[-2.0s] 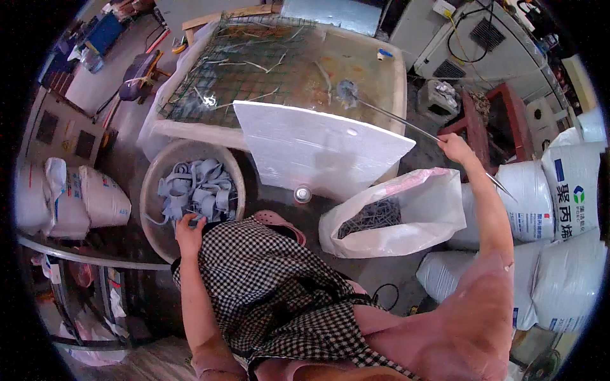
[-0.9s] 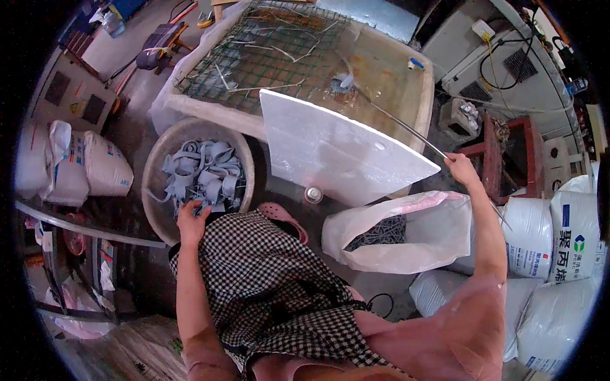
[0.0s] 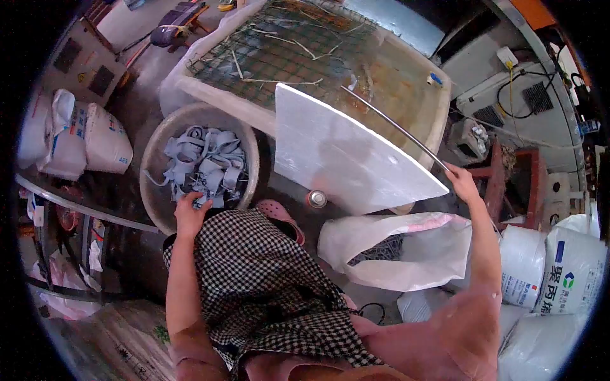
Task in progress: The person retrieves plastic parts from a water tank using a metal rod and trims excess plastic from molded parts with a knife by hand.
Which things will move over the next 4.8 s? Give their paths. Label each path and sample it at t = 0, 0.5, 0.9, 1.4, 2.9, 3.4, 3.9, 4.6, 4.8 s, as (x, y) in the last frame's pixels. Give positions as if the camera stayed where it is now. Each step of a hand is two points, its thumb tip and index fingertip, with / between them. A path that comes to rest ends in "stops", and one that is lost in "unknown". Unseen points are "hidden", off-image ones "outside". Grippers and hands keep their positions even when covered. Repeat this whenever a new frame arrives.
long metal rod: (408, 134) (420, 141) (396, 121) (361, 94) hidden hidden (420, 199) stops
left hand: (209, 203)/(199, 195) (210, 201)/(199, 196) (209, 200)/(199, 194) (211, 201)/(203, 192) (175, 274)/(165, 270) (150, 286)/(174, 287) (158, 278)/(178, 255) (259, 232)/(286, 231) (267, 216)/(288, 221)
right hand: (448, 172)/(447, 163) (446, 179)/(446, 172) (420, 143)/(419, 139) (383, 110)/(382, 104) (456, 67)/(457, 63) (146, 187)/(127, 204) (282, 347)/(223, 316) (416, 325)/(423, 328) (410, 349)/(415, 355)

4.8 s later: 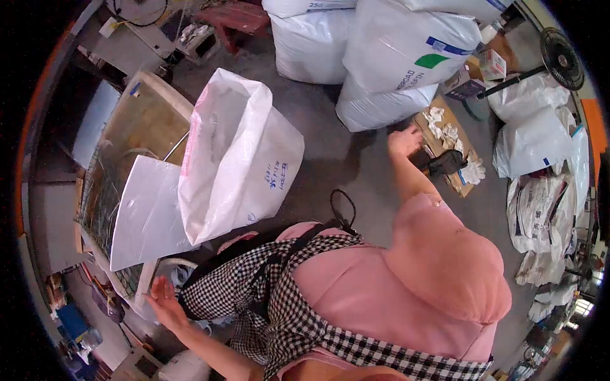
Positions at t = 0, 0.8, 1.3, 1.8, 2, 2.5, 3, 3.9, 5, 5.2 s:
dark blue cloth: (445, 163) (380, 171) (207, 199) (139, 282) (135, 278) (125, 303) (158, 292) (157, 323) (157, 313) (158, 305)
left hand: (145, 296)/(156, 281) (131, 280)/(144, 269) (158, 254)/(176, 224) (159, 281)/(153, 273) (147, 276)/(143, 267) (138, 301)/(142, 290) (148, 298)/(143, 287) (148, 310)/(141, 301) (144, 295)/(137, 285) (142, 305)/(136, 299)
right hand: (400, 133)/(413, 128) (459, 149)/(463, 154) (233, 143)/(227, 123) (137, 269)/(134, 266) (143, 266)/(144, 280) (122, 275)/(120, 271) (144, 307)/(140, 308) (146, 323)/(142, 317) (154, 315)/(135, 300) (130, 280)/(136, 304)

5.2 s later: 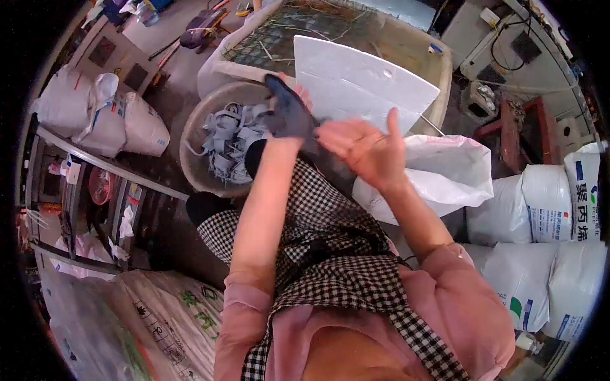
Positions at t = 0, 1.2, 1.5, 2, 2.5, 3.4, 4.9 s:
dark blue cloth: (289, 112) (456, 200) (461, 195) (423, 229) (383, 237) hidden (505, 190)
open white woven sack of plastic scraps: (437, 175) (437, 175) (437, 175) (435, 171) (436, 175) (440, 174) (446, 167)
left hand: (282, 87)/(280, 76) (466, 178)/(462, 168) (453, 186)/(457, 166) (432, 191)/(441, 182) (435, 196)/(443, 181) (432, 230)/(436, 225) (431, 216)/(432, 197)
right hand: (395, 107)/(342, 98) (470, 217)/(466, 224) (464, 218)/(470, 215) (456, 209)/(473, 197) (390, 244)/(399, 240) (492, 183)/(486, 198) (502, 189)/(507, 180)

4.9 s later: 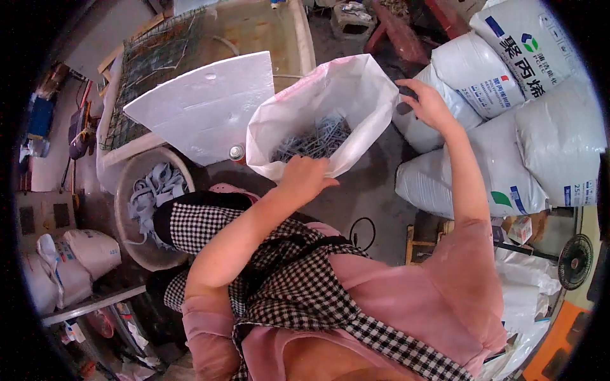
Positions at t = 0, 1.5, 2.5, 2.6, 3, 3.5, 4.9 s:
open white woven sack of plastic scraps: (322, 119) (306, 131) hidden hidden hidden (154, 184) (154, 184)
gray plastic jug top with handle: hidden hidden hidden (160, 202) (146, 215) (100, 238) (98, 245)
left hand: (334, 180)/(325, 160) (335, 181)/(335, 172) (124, 273)/(127, 278) (122, 275)/(124, 278) (110, 277)/(116, 273) (95, 307)/(89, 279) (104, 256)/(102, 256)
right hand: (403, 99)/(405, 85) (363, 137)/(354, 134) (163, 203)/(162, 200) (165, 210)/(162, 210) (149, 212)/(145, 208) (91, 221)/(94, 227) (99, 248)/(93, 238)

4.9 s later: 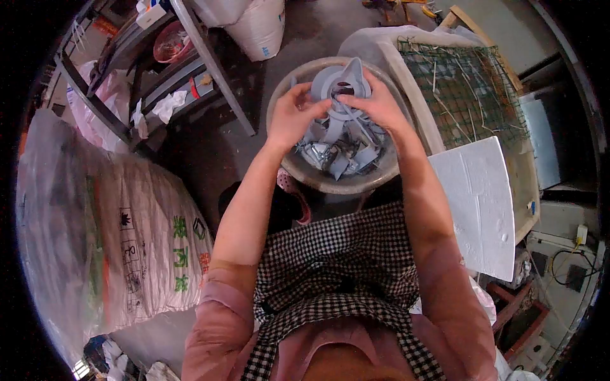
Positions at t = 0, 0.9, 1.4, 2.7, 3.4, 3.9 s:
gray plastic jug top with handle: (340, 88) (179, 110) (172, 118) (368, 88) (373, 58) (362, 86)
red-handled knife: (193, 89) (193, 89) (185, 86) (392, 110) (390, 87) (389, 107)
left hand: (328, 104)/(316, 88) (172, 124)/(177, 122) (162, 132)/(168, 126) (352, 219)/(345, 228) (354, 209)/(346, 213) (328, 76)/(333, 78)
right hand: (342, 96)/(346, 72) (225, 90)/(221, 83) (186, 89)/(194, 86) (395, 71)/(382, 68) (396, 54)/(386, 55) (384, 75)/(378, 74)

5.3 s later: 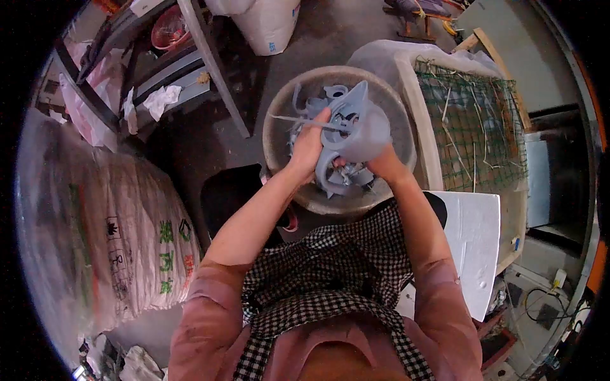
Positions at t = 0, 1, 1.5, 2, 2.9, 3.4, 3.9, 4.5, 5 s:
gray plastic jug top with handle: (351, 129) (370, 132) hidden hidden hidden hidden hidden hidden hidden
gray plastic jug top with handle: hidden hidden hidden (312, 144) (327, 129) (356, 99) (354, 108) (353, 107) (369, 130)
red-handled knife: hidden hidden hidden (407, 114) (415, 106) (444, 131) (435, 124) (416, 118) (412, 121)
left hand: (323, 109)/(341, 118) (348, 122)/(353, 119) unknown
right hand: (351, 150)/(350, 131) (379, 164)/(372, 148) (391, 116)/(393, 128) (407, 115)/(401, 127) (402, 108)/(408, 116) (419, 122)/(423, 121) (431, 109)/(423, 113) (389, 144)/(397, 127) (393, 133)/(391, 124)

